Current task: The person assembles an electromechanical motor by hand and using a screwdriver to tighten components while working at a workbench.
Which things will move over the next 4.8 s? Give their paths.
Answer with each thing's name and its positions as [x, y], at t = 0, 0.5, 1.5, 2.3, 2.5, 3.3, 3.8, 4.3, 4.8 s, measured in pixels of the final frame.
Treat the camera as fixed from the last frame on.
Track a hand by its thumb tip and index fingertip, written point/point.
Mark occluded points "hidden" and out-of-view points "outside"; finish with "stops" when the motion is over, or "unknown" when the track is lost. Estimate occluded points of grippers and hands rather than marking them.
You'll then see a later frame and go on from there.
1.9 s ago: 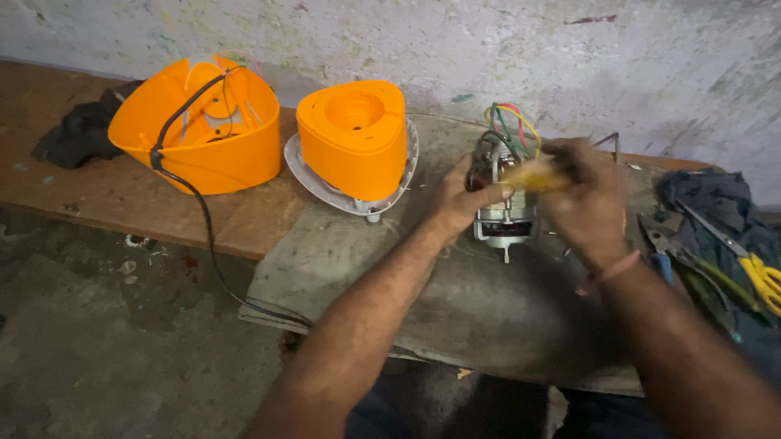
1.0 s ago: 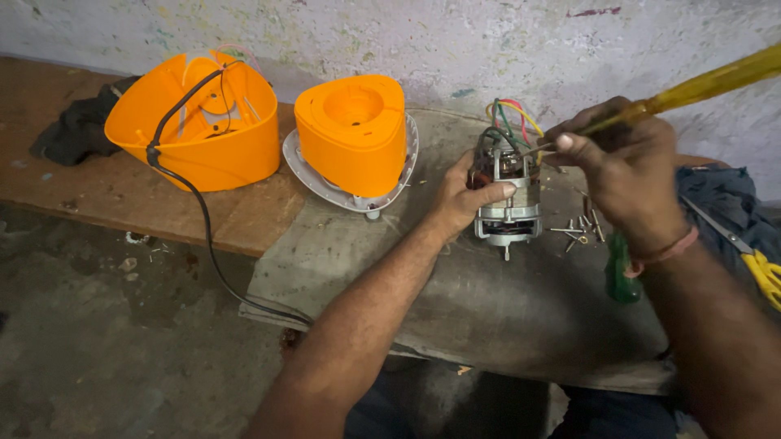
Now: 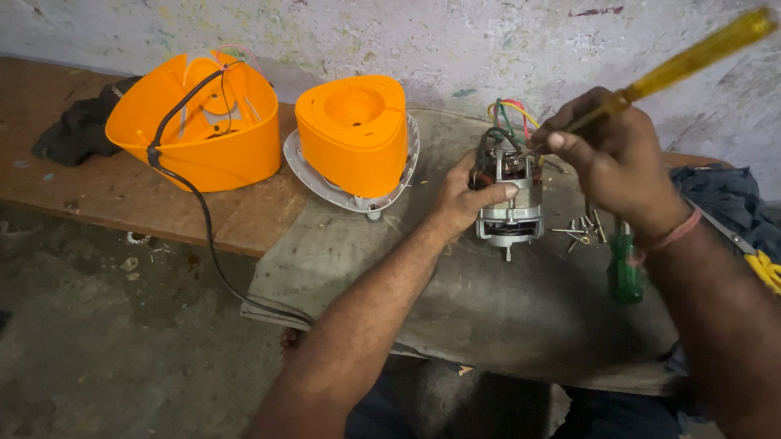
yellow-handled screwdriver: [628, 95] [611, 72] [629, 163] [673, 150] [700, 152] hidden hidden hidden [585, 203]
right hand: [551, 137]/[556, 129] [546, 122]/[540, 127] [547, 168]/[548, 164] [603, 151]/[595, 145] [626, 158]/[616, 158] [522, 190]/[544, 168] [514, 166]/[527, 159] [555, 161]/[551, 169] [588, 208]/[592, 205]

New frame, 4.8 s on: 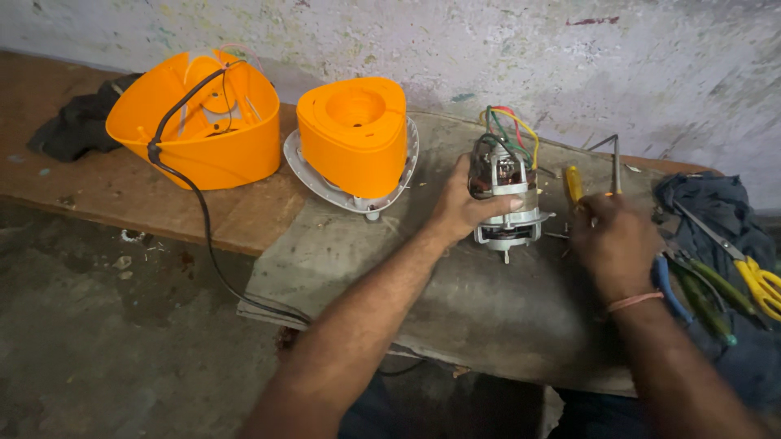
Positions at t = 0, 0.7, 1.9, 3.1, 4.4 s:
left hand: [514, 203]/[495, 161] [516, 209]/[501, 156] [513, 207]/[492, 163] [502, 202]/[516, 183] [480, 172]/[469, 158]
right hand: [584, 210]/[588, 207] [581, 226]/[577, 214] [485, 259]/[544, 202] [497, 241]/[561, 196] [499, 255]/[496, 221]

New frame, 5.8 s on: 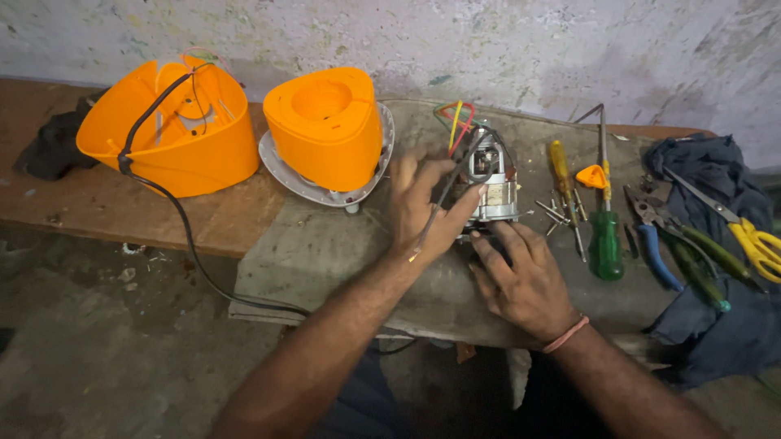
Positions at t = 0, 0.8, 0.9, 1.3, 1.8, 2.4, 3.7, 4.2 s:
left hand: [477, 193]/[452, 169] [495, 186]/[481, 172] [494, 184]/[481, 170] [483, 186]/[479, 172] [474, 184]/[470, 166] [480, 169]/[473, 158] [475, 169]/[474, 141] [487, 166]/[475, 163]

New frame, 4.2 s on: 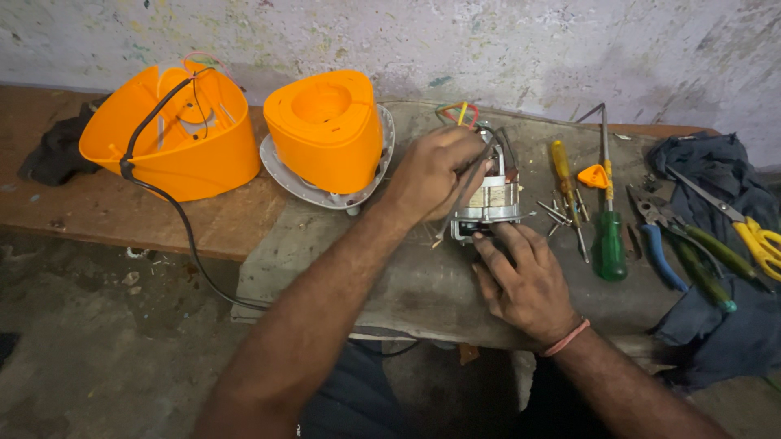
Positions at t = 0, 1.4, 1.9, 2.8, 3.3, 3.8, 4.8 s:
yellow-handled screwdriver: [566, 187] [566, 187] [566, 187] [604, 132] [648, 110] [589, 190] [545, 207]
left hand: [486, 163]/[474, 160] [486, 148]/[489, 126] [474, 170]/[474, 137] [468, 154]/[470, 140] [468, 154]/[470, 140] [469, 155]/[475, 137] [468, 155]/[476, 141]
right hand: [479, 267]/[478, 235] [479, 268]/[478, 235] [521, 246]/[529, 220] [618, 150]/[612, 137] [566, 140]/[571, 138] [521, 167]/[531, 165] [512, 189]/[514, 176]

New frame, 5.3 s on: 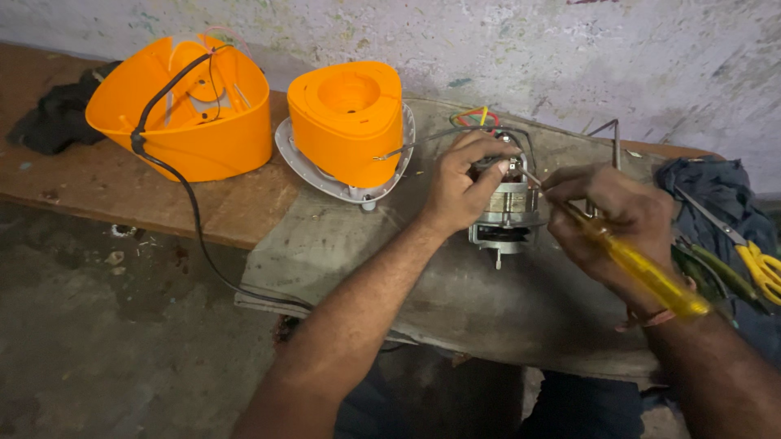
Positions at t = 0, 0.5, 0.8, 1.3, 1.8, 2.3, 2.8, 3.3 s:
metal electric motor with colored wires: [503, 200] [492, 201] [501, 199] [484, 208] [504, 200] stops
yellow-handled screwdriver: [598, 233] [516, 215] [641, 161] [496, 226] [660, 145] [544, 230] [669, 145] [576, 199]
right hand: [552, 208]/[553, 193] [521, 189]/[502, 176] [565, 172]/[566, 160] [503, 204]/[501, 186] [589, 158]/[587, 153] [518, 207]/[524, 190] [598, 157]/[592, 150] [539, 186]/[544, 177]

